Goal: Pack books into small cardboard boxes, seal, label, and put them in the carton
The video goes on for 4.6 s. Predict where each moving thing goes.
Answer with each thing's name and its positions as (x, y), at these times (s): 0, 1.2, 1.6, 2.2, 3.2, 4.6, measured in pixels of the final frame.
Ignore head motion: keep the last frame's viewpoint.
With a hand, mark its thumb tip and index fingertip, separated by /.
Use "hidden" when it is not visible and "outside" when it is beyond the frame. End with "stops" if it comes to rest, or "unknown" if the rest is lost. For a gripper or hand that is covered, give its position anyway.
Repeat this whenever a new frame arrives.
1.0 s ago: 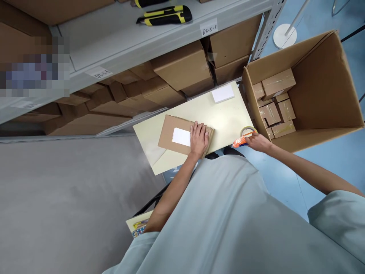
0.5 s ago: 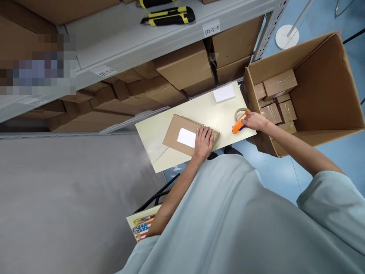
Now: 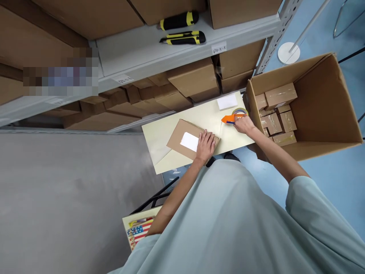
orange and blue tape dispenser: (234, 117) (123, 49) stops
left hand: (214, 142)/(215, 135) (131, 87)/(111, 60) (130, 85)/(115, 60) (160, 121)/(151, 105) (210, 137)/(204, 128) unknown
right hand: (235, 125)/(236, 119) (127, 64)/(131, 57) unknown

